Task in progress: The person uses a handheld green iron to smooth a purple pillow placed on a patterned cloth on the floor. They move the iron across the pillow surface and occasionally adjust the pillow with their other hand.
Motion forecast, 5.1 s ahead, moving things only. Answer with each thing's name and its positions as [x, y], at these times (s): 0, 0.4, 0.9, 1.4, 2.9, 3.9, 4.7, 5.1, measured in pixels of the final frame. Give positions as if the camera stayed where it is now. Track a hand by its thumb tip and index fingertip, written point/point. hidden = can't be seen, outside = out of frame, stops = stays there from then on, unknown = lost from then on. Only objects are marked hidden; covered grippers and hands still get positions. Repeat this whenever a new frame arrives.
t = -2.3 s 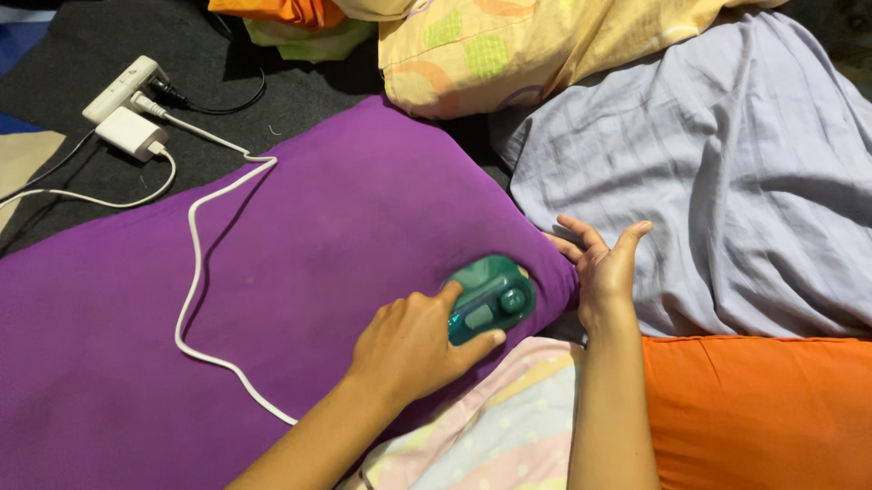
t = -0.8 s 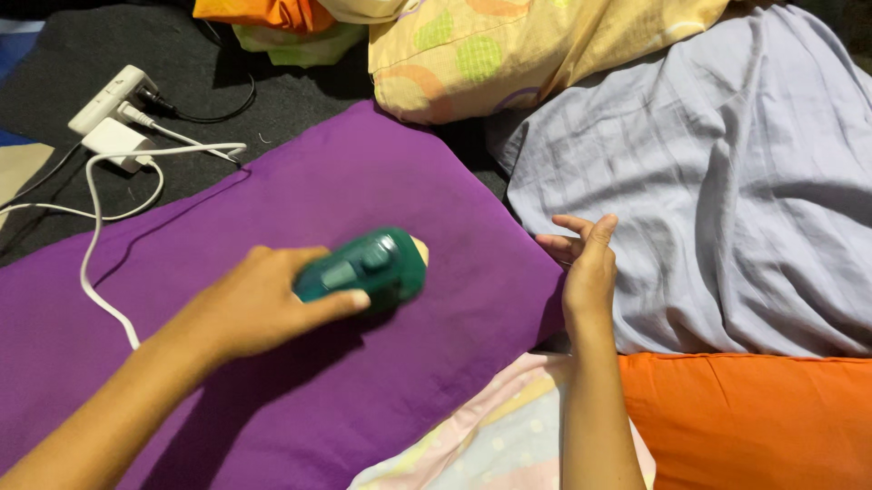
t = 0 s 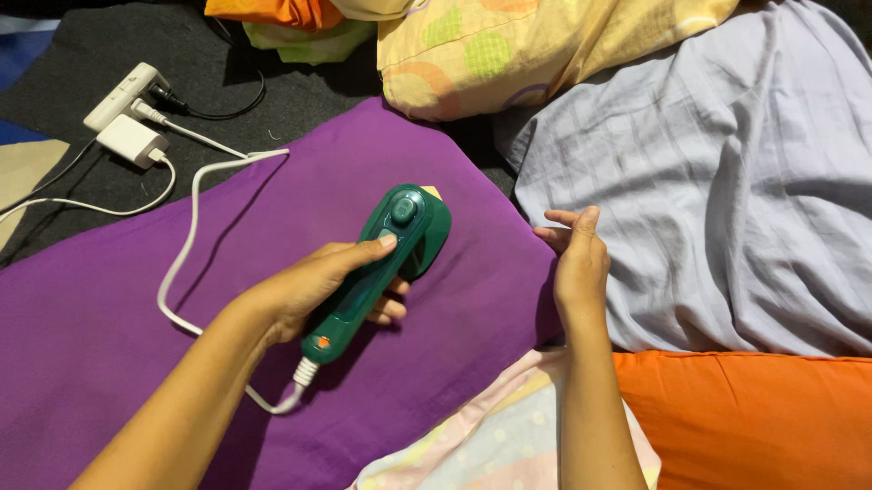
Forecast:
green handheld iron: [383, 261] [418, 192] [425, 249] [424, 214] [376, 289] [395, 291] [408, 300] [385, 181]
left hand: [391, 236]/[403, 271] [426, 254]/[397, 196] [411, 310]/[411, 257] [410, 286]/[399, 241] [390, 289]/[367, 316] [408, 280]/[390, 302] [421, 300]/[393, 317] [391, 168]/[374, 189]
right hand: [600, 209]/[547, 215] [598, 208]/[547, 215] [592, 209]/[544, 216] [590, 209]/[545, 216] [496, 230]/[516, 210] [572, 212]/[527, 219] stops

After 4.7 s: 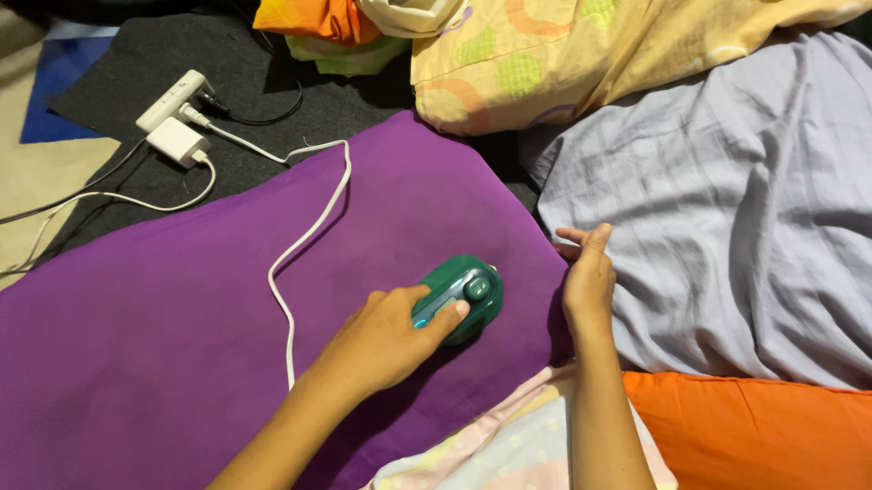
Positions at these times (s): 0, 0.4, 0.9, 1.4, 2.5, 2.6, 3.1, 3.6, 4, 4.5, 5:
green handheld iron: [447, 306] [429, 190] [434, 254] [441, 215] [500, 262] [511, 261] [558, 280] [584, 318] [581, 314] [526, 335] [536, 335]
left hand: [462, 307]/[429, 321] [437, 179]/[416, 197] [447, 231]/[418, 277] [455, 185]/[424, 236] [521, 253]/[471, 249] [538, 257]/[487, 248] [595, 286]/[524, 263] [624, 331]/[567, 300] [626, 328]/[559, 295] [559, 360]/[502, 324] [565, 362]/[513, 318]
right hand: [609, 228]/[557, 234] [614, 230]/[561, 236] [614, 230]/[563, 234] [611, 230]/[563, 234] [667, 313]/[678, 264] [668, 315]/[679, 265] [670, 316]/[681, 265] [676, 314]/[680, 263] stops

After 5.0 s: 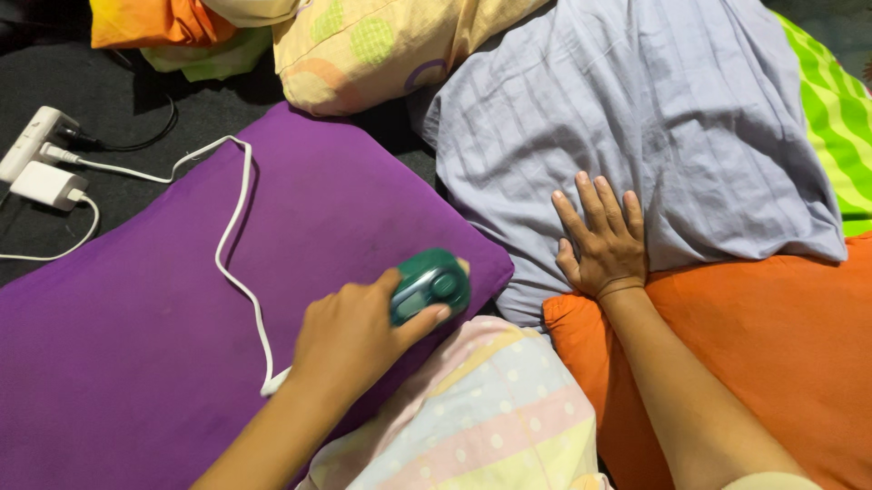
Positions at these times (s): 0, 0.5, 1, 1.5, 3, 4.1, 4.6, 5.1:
green handheld iron: [420, 295] [368, 329] [376, 290] [376, 255] [362, 209] [247, 263] [330, 173] [286, 179]
left hand: [445, 313]/[400, 285] [393, 351]/[353, 332] [394, 292]/[359, 299] [395, 257]/[355, 265] [383, 210]/[350, 220] [257, 269]/[241, 273] [354, 153]/[306, 204] [312, 154]/[260, 207]

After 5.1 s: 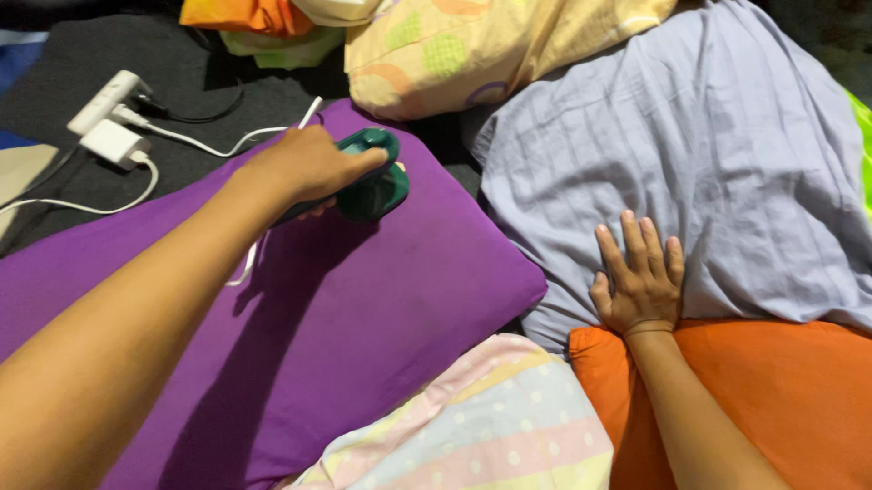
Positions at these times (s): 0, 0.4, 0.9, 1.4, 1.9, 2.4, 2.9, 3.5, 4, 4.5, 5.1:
green handheld iron: [357, 177] [242, 263] [323, 172] [336, 153] [253, 281] [215, 291] [257, 201] [275, 186] [349, 161] [358, 151] [356, 145]
purple pillow: [248, 310] [248, 310] [248, 310] [248, 310] [248, 310] [270, 313] [258, 317] [244, 345] [232, 342] [239, 337] [243, 335]
left hand: [385, 158]/[328, 200] [249, 264]/[228, 274] [334, 159]/[306, 199] [352, 132]/[320, 181] [263, 265]/[231, 313] [225, 282]/[208, 303] [265, 186]/[242, 229] [282, 160]/[259, 204] [365, 139]/[325, 183] [389, 119]/[352, 152] [380, 115]/[341, 153]
right hand: [600, 275]/[599, 228] [596, 271]/[596, 227] [592, 269]/[591, 225] [592, 269]/[590, 225] [578, 248]/[591, 224] [464, 204]/[482, 204] [455, 190]/[469, 205] [431, 265]/[457, 305] [414, 196]/[410, 196] [422, 204]/[412, 205] [433, 202]/[414, 213]

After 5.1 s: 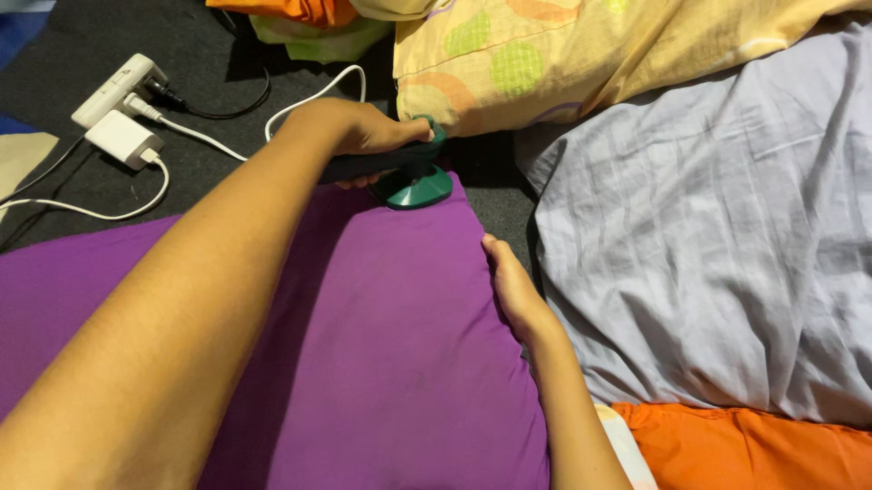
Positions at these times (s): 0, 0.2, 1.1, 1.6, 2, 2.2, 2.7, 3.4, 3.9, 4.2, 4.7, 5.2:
green handheld iron: [402, 166] [408, 161] [356, 271] [322, 252] [300, 250] [286, 290] [270, 261] outside outside outside outside outside
purple pillow: [256, 365] [253, 364] [245, 372] [226, 373] stops
left hand: [436, 131]/[382, 174] [439, 130]/[393, 168] [391, 249]/[315, 283] [361, 220]/[318, 273] [320, 193]/[318, 243] [313, 231]/[308, 285] [286, 203]/[286, 254] outside outside/[20, 487] outside outside outside
right hand: [490, 238]/[462, 244] [490, 237]/[461, 237] [508, 229]/[469, 234] [514, 228]/[472, 235] [518, 225]/[474, 237] [519, 223]/[475, 235] [456, 301]/[473, 255] [500, 250]/[520, 218] [535, 224]/[569, 192] [455, 316]/[475, 273] [505, 316]/[519, 284] [486, 326]/[507, 281]

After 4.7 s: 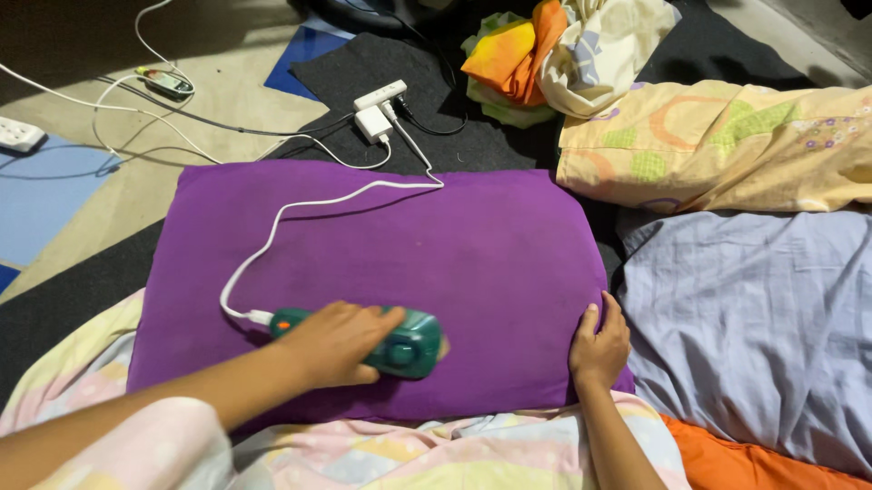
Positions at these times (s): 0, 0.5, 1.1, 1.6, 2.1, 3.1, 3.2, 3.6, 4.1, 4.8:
green handheld iron: [381, 340] [330, 318] [396, 281] [412, 295] [420, 256] [441, 199] [431, 197] [432, 176] [553, 166] [382, 252]
left hand: [368, 374]/[394, 315] [329, 349]/[340, 295] [411, 302]/[384, 258] [385, 308]/[390, 281] [298, 317]/[301, 274] [297, 313]/[286, 263] [296, 314]/[285, 263] [295, 313]/[285, 262] [294, 313]/[283, 263] [279, 314]/[243, 265]
right hand: [594, 306]/[605, 293] [586, 301]/[605, 280] [540, 307]/[544, 274] [406, 270]/[438, 251] [399, 256]/[421, 230] [419, 197]/[441, 173] [405, 196]/[424, 170] [411, 173]/[432, 152] [533, 166]/[544, 153] [378, 271]/[387, 235]

